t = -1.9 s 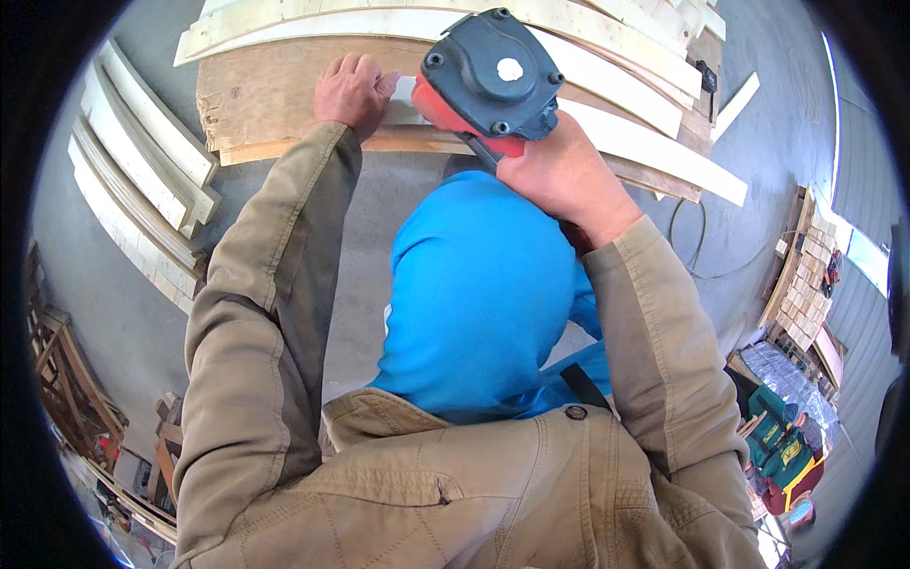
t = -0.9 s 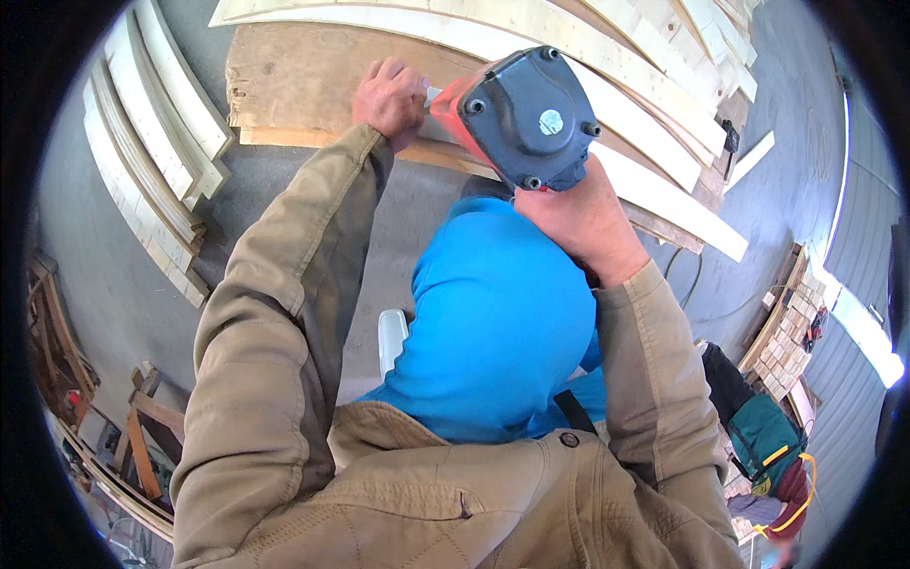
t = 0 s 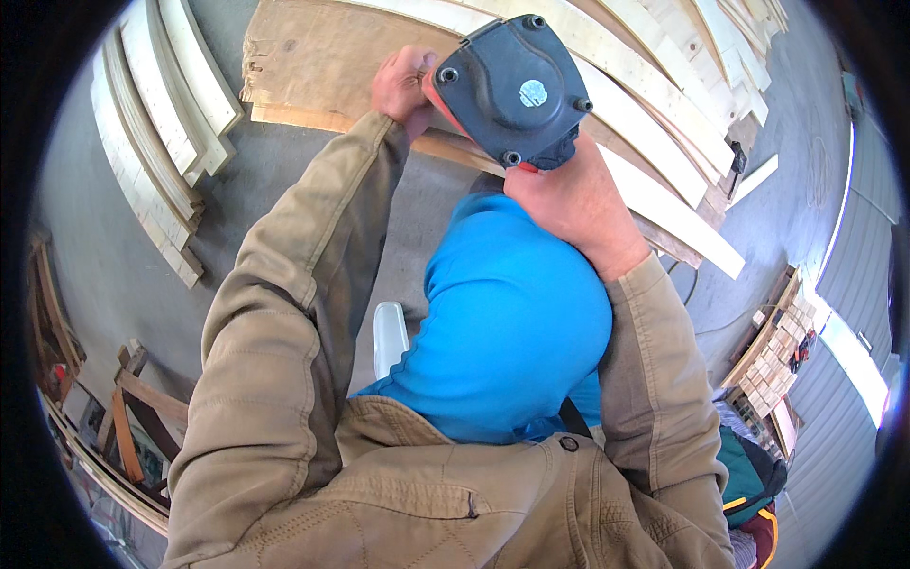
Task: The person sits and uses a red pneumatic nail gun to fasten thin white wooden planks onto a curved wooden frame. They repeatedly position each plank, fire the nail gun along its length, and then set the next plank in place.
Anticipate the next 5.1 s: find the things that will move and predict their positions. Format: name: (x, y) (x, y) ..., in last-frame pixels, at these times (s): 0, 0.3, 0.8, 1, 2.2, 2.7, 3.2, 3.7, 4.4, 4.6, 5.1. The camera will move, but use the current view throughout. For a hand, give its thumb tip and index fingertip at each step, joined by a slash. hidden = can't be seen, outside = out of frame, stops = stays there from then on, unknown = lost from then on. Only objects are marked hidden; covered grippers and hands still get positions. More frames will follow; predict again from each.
red pneumatic nail gun: (506, 94) (506, 95) (519, 98) (531, 104) (524, 108) (540, 129) (530, 131) (515, 131) (688, 237) (693, 244) (661, 208)
curved stack of white wooden planks: (614, 174) (622, 175) (636, 183) (645, 192) (650, 197) (654, 201) (652, 198) (639, 190) (582, 157) stops
left hand: (439, 69)/(431, 59) (442, 69)/(432, 58) (435, 60)/(431, 52) (436, 60)/(435, 55) (437, 58)/(439, 55) (432, 57)/(436, 55) (433, 58)/(436, 54) (432, 56)/(436, 53) (421, 55)/(419, 52) (415, 56)/(410, 53) (454, 135)/(469, 82)
right hand: (520, 169)/(514, 152) (517, 168)/(508, 151) (520, 170)/(510, 151) (527, 171)/(517, 153) (512, 176)/(521, 135) (529, 197)/(531, 166) (531, 200)/(532, 165) (526, 198)/(521, 164) (674, 282)/(678, 260) (677, 287)/(683, 263) (653, 256)/(649, 240)

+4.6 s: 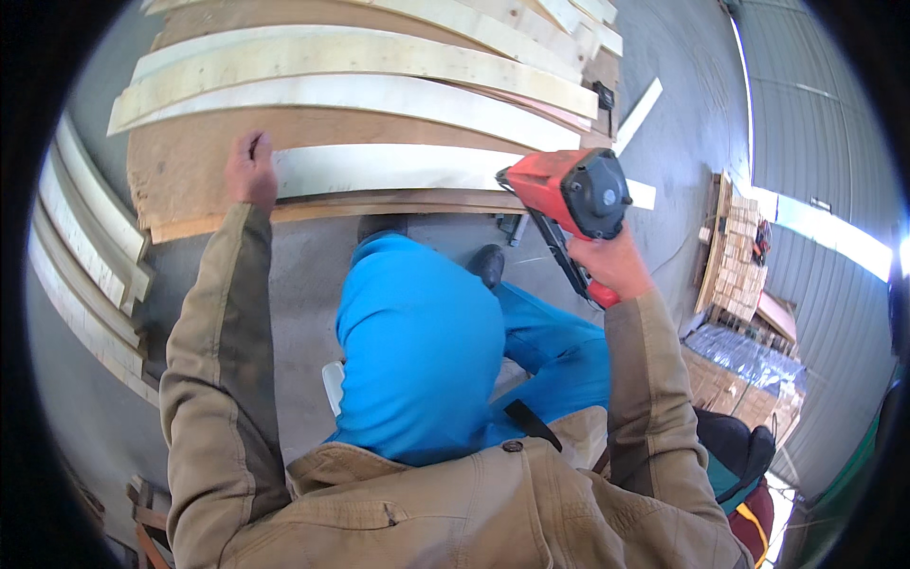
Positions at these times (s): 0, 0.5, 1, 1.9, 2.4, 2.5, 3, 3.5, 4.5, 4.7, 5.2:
red pneumatic nail gun: (572, 195) (518, 177) (504, 166) (497, 157) (512, 185) (515, 188) (528, 191) (619, 215) (572, 253) (580, 251) (587, 248)
curved stack of white wooden planks: (448, 166) (444, 168) (428, 165) (425, 164) (439, 163) (438, 162) (440, 160) (473, 164) (477, 165) (475, 164) (457, 158)
left hand: (263, 136)/(261, 134) (317, 193)/(312, 142) (332, 232)/(341, 185) (338, 227)/(342, 180) (339, 225)/(346, 179) (339, 226)/(345, 181) (342, 226)/(347, 180) (335, 221)/(338, 179) (303, 227)/(299, 184) (295, 231)/(296, 186) (281, 227)/(282, 181)
right hand: (571, 242)/(570, 218) (530, 225)/(522, 211) (520, 221)/(512, 205) (511, 215)/(506, 199) (521, 238)/(517, 223) (521, 242)/(517, 228) (536, 239)/(532, 220) (622, 257)/(619, 241) (566, 276)/(569, 267) (571, 274)/(571, 269) (578, 264)/(577, 261)

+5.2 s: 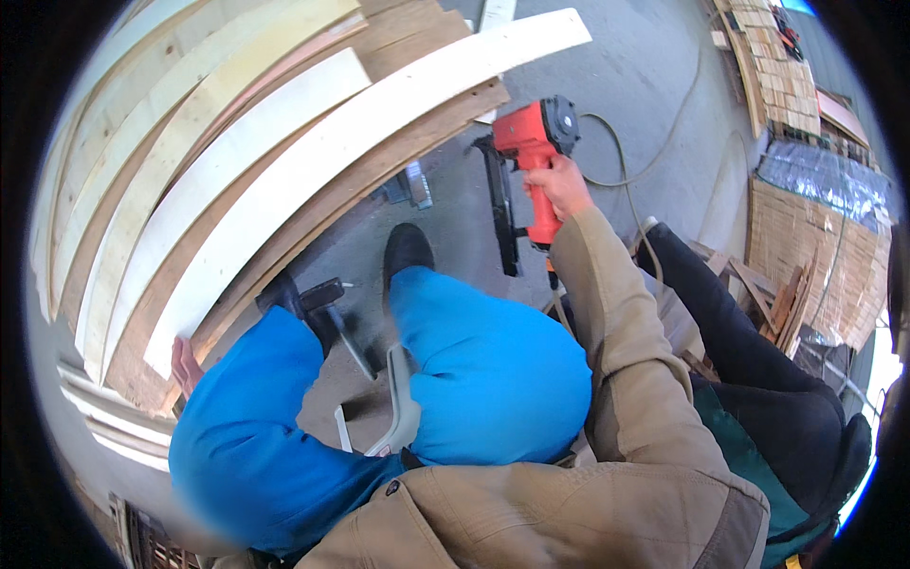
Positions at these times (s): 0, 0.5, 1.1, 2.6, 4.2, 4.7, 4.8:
red pneumatic nail gun: (532, 147) (517, 144) (512, 166) (527, 169) stops
curved stack of white wooden planks: (316, 156) (326, 129) (333, 114) (289, 184) (271, 299) (228, 464) (203, 492)
left hand: (211, 357)/(181, 337) (201, 356)/(172, 335) (196, 346)/(168, 324) (190, 339)/(167, 308) (216, 528)/(155, 475) (261, 554)/(221, 512) (267, 565)/(229, 521)
right hand: (527, 177)/(527, 172) (508, 166)/(510, 162) (496, 195)/(505, 189) (546, 214)/(557, 178) (268, 197)/(275, 199) (222, 320)/(212, 208) (165, 494)/(107, 373)

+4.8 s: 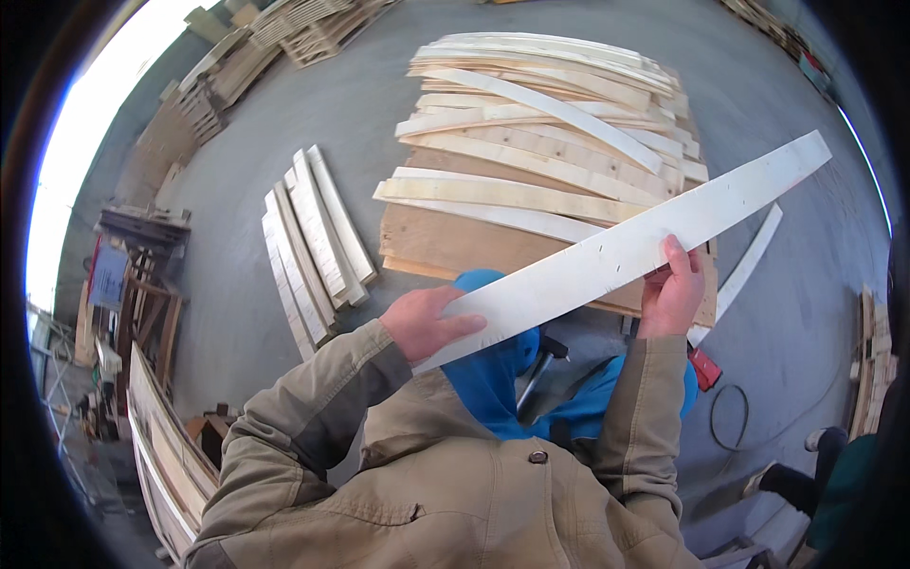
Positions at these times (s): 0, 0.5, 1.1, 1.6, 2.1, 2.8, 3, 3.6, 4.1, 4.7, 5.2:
curved stack of white wooden planks: (619, 256) (463, 156) (274, 238) (295, 287) (288, 256) (298, 238) (311, 232) stops
left hand: (482, 322)/(461, 301) (378, 324)/(390, 335) (330, 361)/(345, 376) (359, 391)/(375, 404) (333, 347)/(336, 369) (332, 324)/(329, 334) (354, 356)/(358, 366) (375, 319)/(375, 318) (435, 200)/(436, 191) (580, 309)/(582, 292) (575, 322)/(582, 300)
right hand: (672, 237)/(674, 224) (461, 137)/(465, 119) (599, 257)/(607, 246) (595, 281)/(601, 275) (600, 303)/(610, 299) (590, 302)/(607, 295) (580, 303)/(595, 296) (611, 302)/(624, 286) (634, 315)/(645, 296) (639, 269)/(644, 243) (591, 233)/(593, 206)

